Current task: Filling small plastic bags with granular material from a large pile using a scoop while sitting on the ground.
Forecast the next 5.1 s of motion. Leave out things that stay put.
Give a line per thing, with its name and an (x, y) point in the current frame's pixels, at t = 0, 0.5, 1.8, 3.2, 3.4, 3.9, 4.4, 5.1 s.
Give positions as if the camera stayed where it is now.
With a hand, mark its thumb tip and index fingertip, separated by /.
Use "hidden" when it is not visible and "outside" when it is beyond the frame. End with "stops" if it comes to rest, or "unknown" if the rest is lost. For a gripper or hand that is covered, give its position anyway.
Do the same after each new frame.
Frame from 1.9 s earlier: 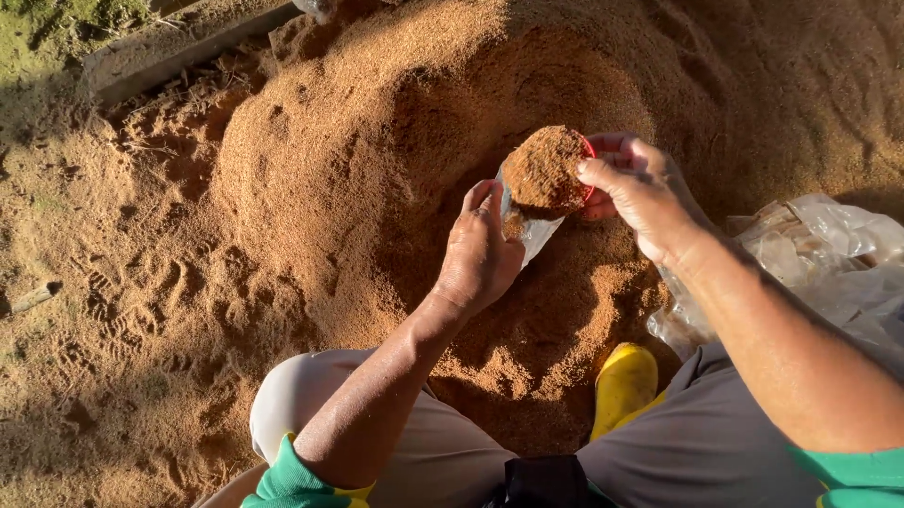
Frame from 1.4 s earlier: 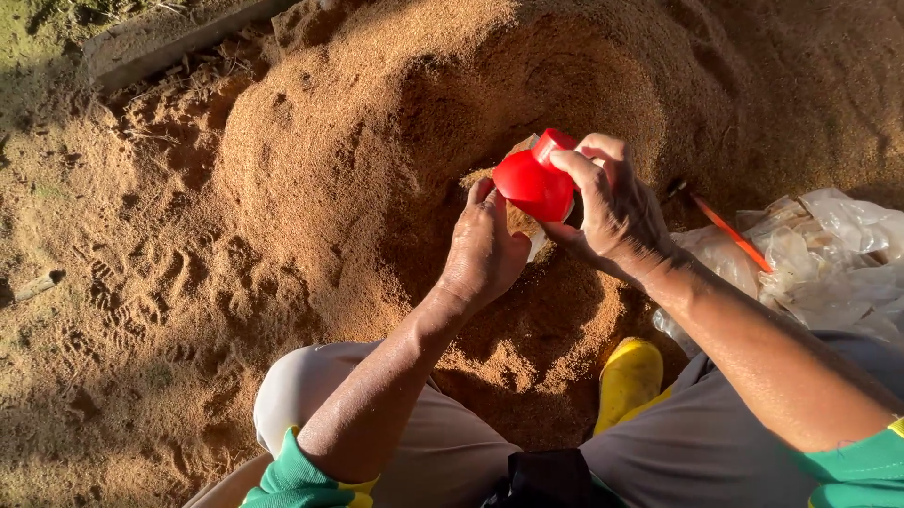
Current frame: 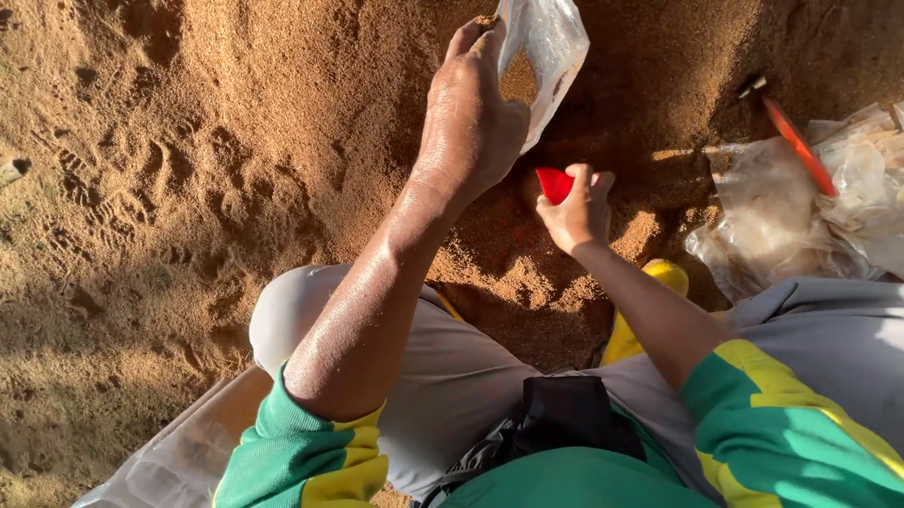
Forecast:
small clear plastic bag: (541, 68) (536, 64) (569, 128) (461, 128) (457, 127) (464, 124) (491, 121) (542, 141)
red plastic scoop: (557, 185) (475, 240) (625, 61) (583, 41) (569, 48) (507, 96) (521, 81) (625, 44)
left hand: (491, 111)/(498, 22) (492, 111)/(496, 28) (561, 171)/(552, 83) (422, 180)/(426, 109) (420, 181)/(421, 108) (428, 186)/(428, 105) (466, 182)/(463, 99) (526, 189)/(513, 111)
right hand: (545, 200)/(571, 169) (473, 235)/(469, 227) (598, 93)/(665, 17) (569, 68)/(603, 24) (553, 73)/(584, 32) (499, 117)/(515, 94) (528, 94)/(530, 92) (619, 55)/(650, 4)

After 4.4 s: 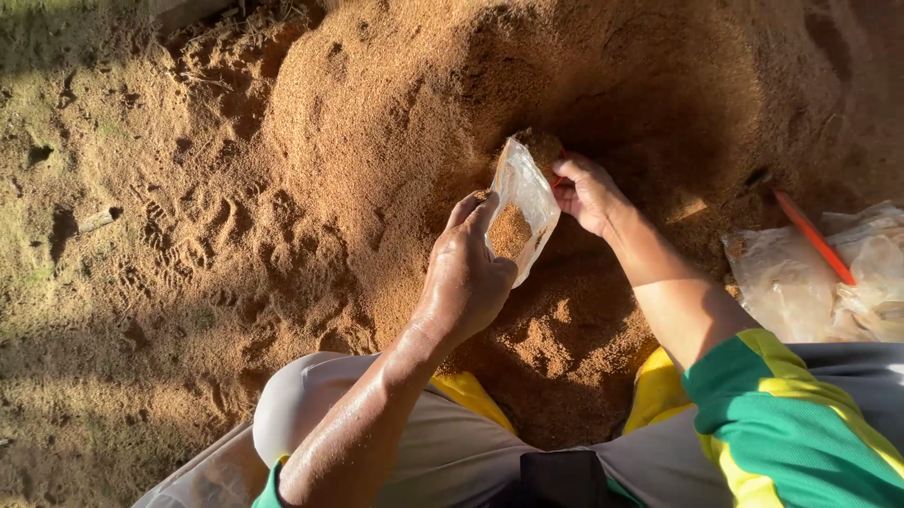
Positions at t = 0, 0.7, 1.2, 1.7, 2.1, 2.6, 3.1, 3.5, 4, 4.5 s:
small clear plastic bag: (518, 214) (566, 232) (553, 230) (560, 207) (556, 202) (563, 200) (571, 206) (569, 221) (573, 233) (543, 243)
red plastic scoop: (548, 155) (644, 159) (591, 181) (752, 84) (698, 98) (645, 111) (585, 140) (595, 113) (627, 148) (561, 190)
left hand: (494, 270)/(493, 192) (550, 277)/(539, 202) (546, 269)/(532, 197) (527, 264)/(521, 187) (528, 259)/(520, 179) (534, 261)/(527, 184) (539, 266)/(531, 185) (535, 275)/(553, 211) (541, 270)/(532, 200) (536, 259)/(533, 206)
right hand: (554, 168)/(556, 165) (638, 169)/(667, 123) (579, 216)/(632, 144) (728, 103)/(775, 64) (679, 121)/(719, 84) (622, 134)/(663, 100) (577, 136)/(587, 132) (602, 119)/(603, 112) (629, 160)/(641, 115) (574, 217)/(581, 142)

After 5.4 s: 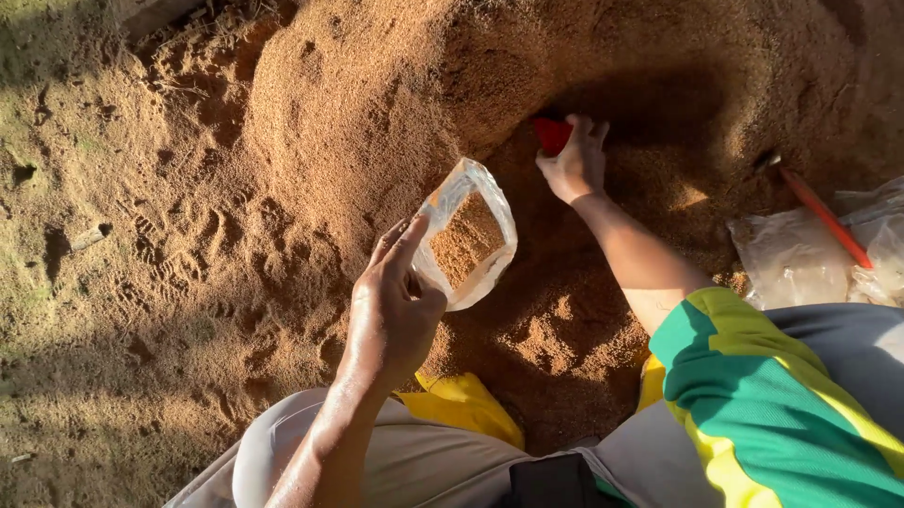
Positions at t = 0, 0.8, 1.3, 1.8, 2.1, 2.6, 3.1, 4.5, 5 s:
small clear plastic bag: (466, 237) (517, 242) (543, 258) (546, 230) (551, 231) (570, 248) (597, 266) (610, 264) (605, 294)
red plastic scoop: (552, 135) (615, 125) (590, 193) (656, 159) (647, 279) stops
left hand: (421, 297)/(420, 210) (476, 299)/(477, 201) (515, 281)/(509, 201) (517, 271)/(512, 200) (514, 272)/(526, 189) (531, 294)/(542, 195) (551, 273)/(541, 243) (568, 277)/(559, 293) (578, 272)/(552, 252)
right hand: (540, 157)/(570, 127) (629, 129)/(627, 107) (584, 209)/(621, 132) (641, 173)/(742, 97) (673, 184)/(714, 167) (652, 220)/(659, 249) (660, 253)/(690, 292) (597, 288)/(592, 303) (616, 287)/(565, 289)

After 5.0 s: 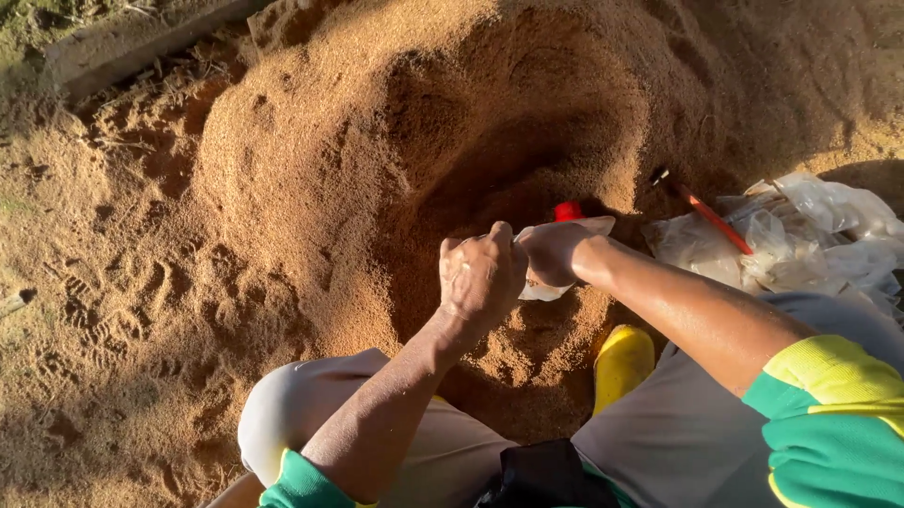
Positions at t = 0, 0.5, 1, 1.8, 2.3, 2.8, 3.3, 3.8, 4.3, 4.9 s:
small clear plastic bag: (551, 268) (548, 259) (529, 234) (552, 258) (549, 266) (548, 267) (546, 295) (537, 272) (555, 268) (532, 269)
left hand: (526, 247)/(503, 239) (508, 267)/(507, 261) (514, 246)/(483, 210) (514, 233)/(510, 233) (517, 251)/(498, 236) (514, 268)/(512, 268) (518, 258)/(518, 254) (515, 276)/(483, 240) (513, 253)/(505, 254) (520, 265)/(491, 229)
right hand: (559, 263)/(519, 275) (595, 225)/(575, 207) (581, 234)/(585, 253) (525, 253)/(502, 258) (533, 250)/(516, 229) (526, 271)/(542, 277) (495, 291)/(498, 286) (508, 272)/(510, 280) (528, 273)/(528, 278) (528, 268)/(526, 274)

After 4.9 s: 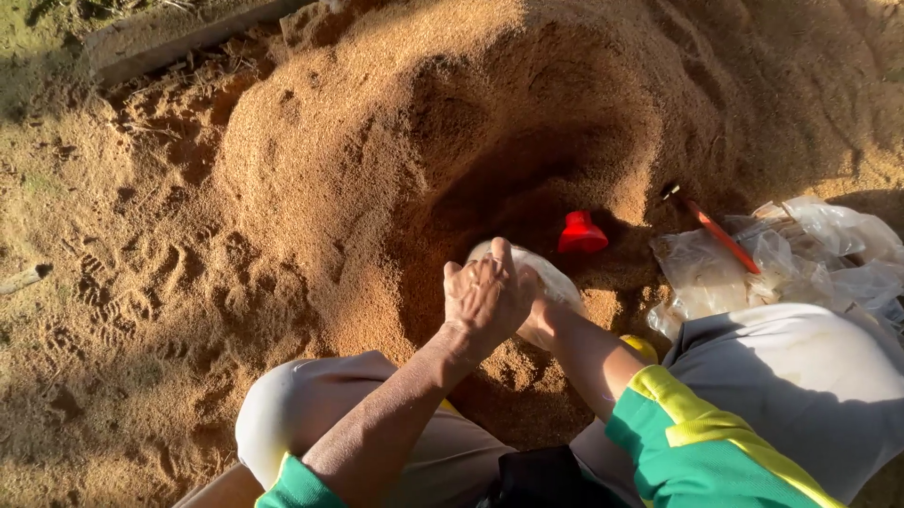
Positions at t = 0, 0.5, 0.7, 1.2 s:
small clear plastic bag: (541, 282) (559, 289) (557, 300) (554, 279)
left hand: (532, 277)/(505, 240) (550, 300)/(532, 286) (531, 255)/(527, 281) (538, 293)/(518, 301)
right hand: (536, 280)/(532, 286) (540, 269)/(531, 276) (526, 266)/(517, 274) (542, 286)/(537, 270)

